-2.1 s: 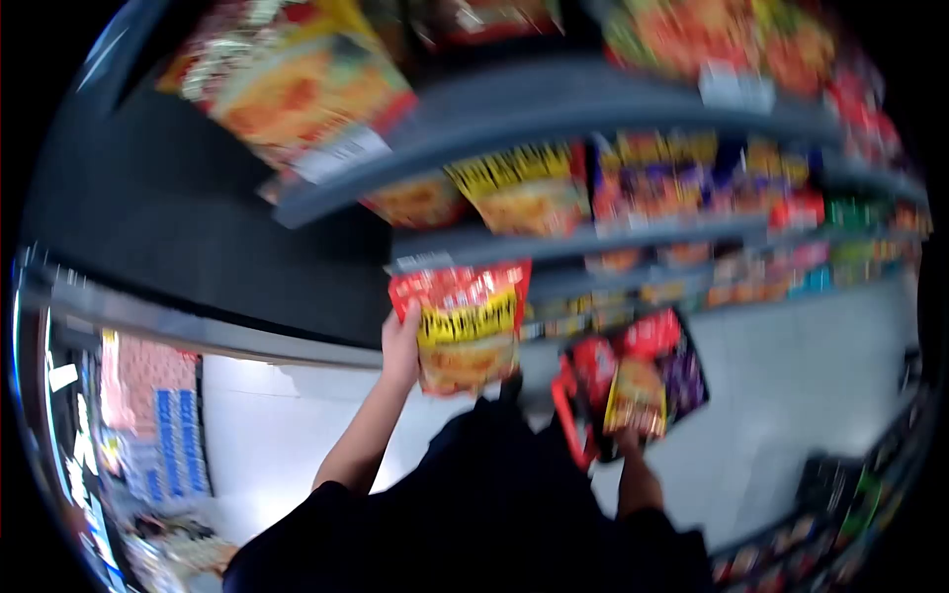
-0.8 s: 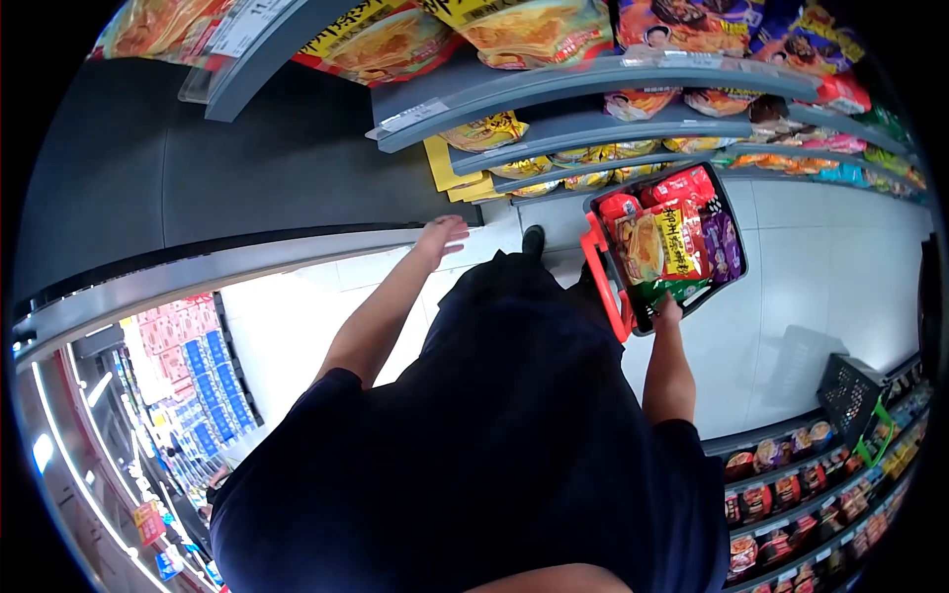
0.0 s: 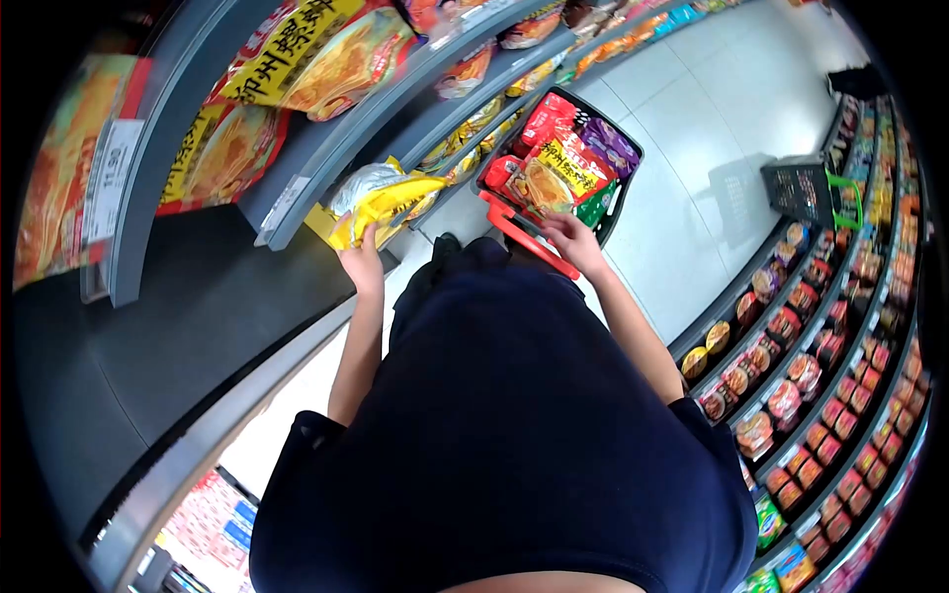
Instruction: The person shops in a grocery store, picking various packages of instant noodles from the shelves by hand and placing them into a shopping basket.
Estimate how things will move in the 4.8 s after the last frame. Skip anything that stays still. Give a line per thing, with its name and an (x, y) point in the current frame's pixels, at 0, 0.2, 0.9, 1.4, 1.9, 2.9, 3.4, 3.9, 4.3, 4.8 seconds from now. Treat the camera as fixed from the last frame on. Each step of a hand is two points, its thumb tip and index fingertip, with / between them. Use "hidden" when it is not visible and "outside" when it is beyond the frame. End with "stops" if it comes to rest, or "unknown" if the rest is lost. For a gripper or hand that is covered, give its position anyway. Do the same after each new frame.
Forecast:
bright yellow noodle bag: (383, 200) (419, 212) (589, 164) (528, 151) stops
red noodle bag with black lettering: hidden hidden hidden hidden hidden (708, 135) (589, 194) (624, 180) stops
blue-violet and black noodle bag: outside outside outside outside outside outside outside outside outside (626, 21)
left hand: (370, 225)/(351, 216) (406, 227)/(390, 209) (462, 234)/(465, 225) (391, 317)/(392, 323) (405, 252)/(406, 251) (406, 274)/(406, 268) (405, 284)/(403, 281) (413, 314)/(412, 315) (425, 349)/(423, 345) (422, 323)/(421, 320)
right hand: (548, 231)/(548, 217) (514, 244)/(530, 195) (597, 185)/(599, 183) (557, 222)/(557, 224) unknown

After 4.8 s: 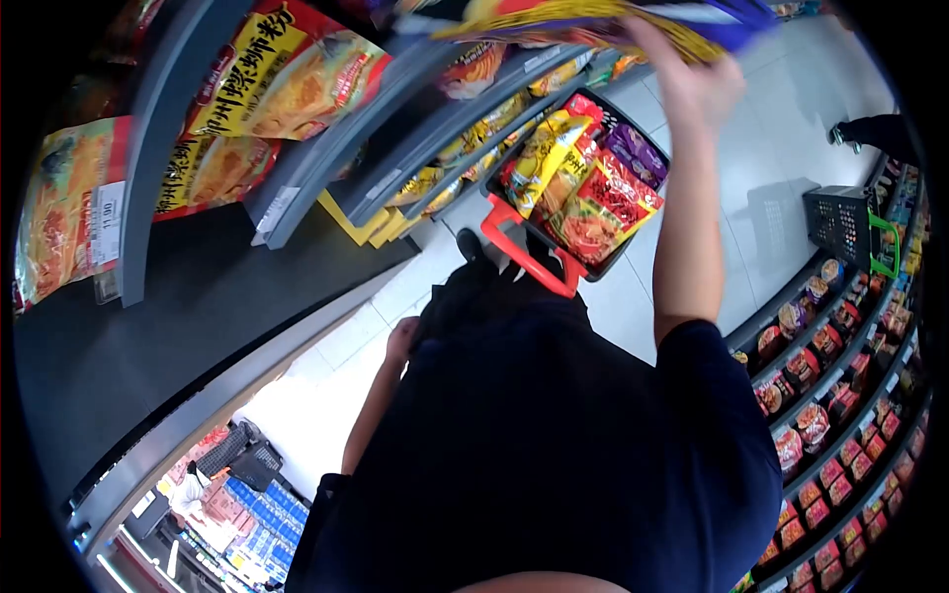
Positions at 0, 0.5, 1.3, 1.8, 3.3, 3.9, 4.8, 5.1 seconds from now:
blue-violet and black noodle bag: (608, 21) (622, 201) (569, 206) stops
purple and pink noodle bag: hidden hidden (469, 63) (451, 79) (641, 165) (643, 252) stops
black shopping basket with red handle: (581, 188) (581, 188) (581, 188) (581, 188) (588, 188) (582, 212) (591, 257) (565, 249)
left hand: (416, 322)/(418, 318) (421, 304)/(419, 316) (426, 348)/(426, 345) (435, 353)/(436, 349) (528, 286)/(545, 269) (538, 292)/(539, 271) (529, 339)/(529, 334) (498, 330)/(498, 325)
right hand: (634, 34)/(658, 15) (657, 196)/(651, 202) (477, 43)/(487, 23) (477, 52)/(487, 37) (643, 208)/(650, 186) (640, 342)/(640, 332) (699, 356)/(696, 349) (698, 334)/(695, 325)

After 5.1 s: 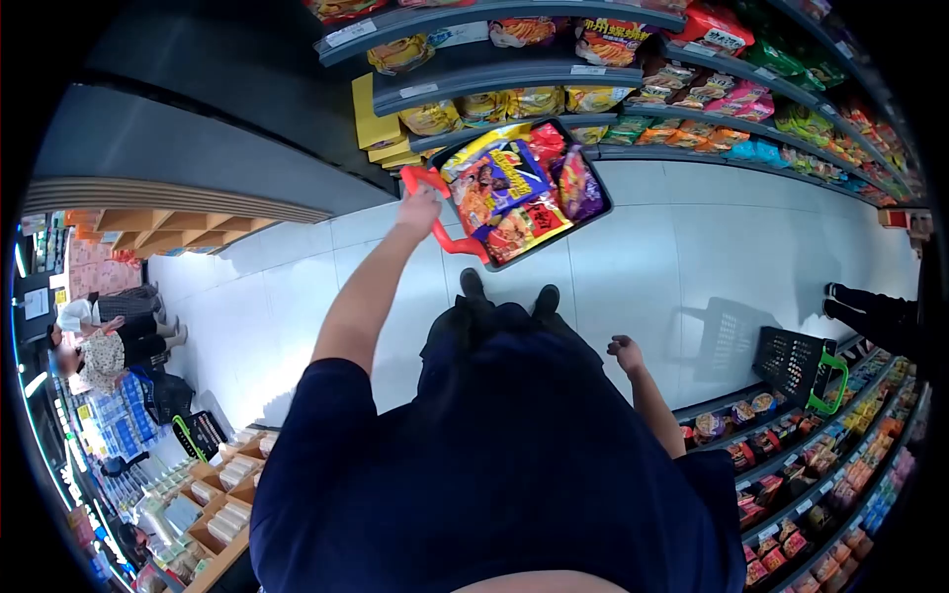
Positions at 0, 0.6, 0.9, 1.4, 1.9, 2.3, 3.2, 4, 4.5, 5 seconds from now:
purple and pink noodle bag: (574, 184) (574, 184) (574, 184) (574, 184) (574, 184) (574, 184) (752, 160) (747, 165) (809, 109) (644, 73)
black shopping basket with red handle: (519, 193) (520, 194) (544, 185) (603, 176) (640, 177) (660, 176) (672, 168) stops
left hand: (431, 216)/(433, 215) (435, 202)/(436, 202) (473, 181)/(472, 181) (553, 146)/(555, 146) (607, 142)/(607, 141) (642, 163)/(639, 163) (656, 126)/(654, 128) (690, 171)/(689, 152) (708, 126)/(702, 89) (616, 84)/(603, 81)
right hand: (611, 343)/(610, 337) (570, 328)/(573, 324) (585, 321)/(586, 316) (599, 352)/(597, 349) (623, 362)/(618, 362) (685, 303)/(681, 305) (728, 185)/(737, 184) (731, 182)/(730, 184) (806, 149)/(791, 131) (712, 27)/(679, 35)

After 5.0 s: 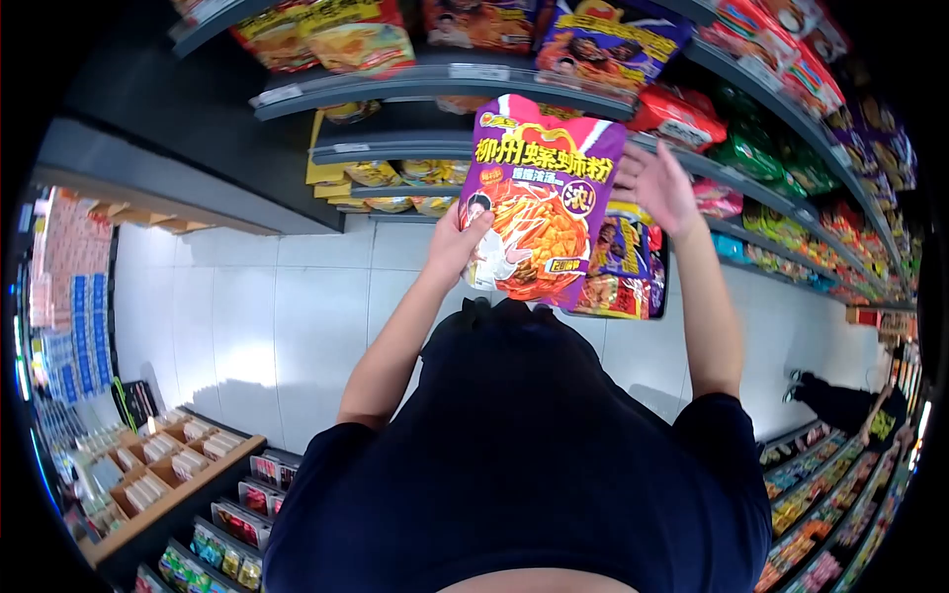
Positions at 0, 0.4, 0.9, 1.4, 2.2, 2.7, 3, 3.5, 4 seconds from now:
blue-violet and black noodle bag: (620, 249) (620, 249) (620, 249) (620, 249) (620, 249) (614, 247) (616, 235) (627, 98) (481, 44)
purple and pink noodle bag: (537, 200) (496, 201) (469, 166) (477, 130) (481, 129) (480, 128) (480, 128) (480, 128) hidden
left hand: (493, 214)/(489, 202) (453, 214)/(452, 211) (440, 172)/(435, 163) (438, 128)/(432, 126) (450, 112)/(447, 109) (414, 203)/(417, 202) (405, 197)/(406, 198) (523, 139)/(530, 113) (406, 66)/(447, 65)
right hand: (657, 142)/(610, 147) (529, 193)/(526, 189) (504, 158)/(498, 144) (509, 125)/(518, 117) (587, 287)/(594, 278) (608, 267)/(605, 276) (617, 249)/(617, 264) (668, 176)/(663, 159) (534, 66)/(534, 49)

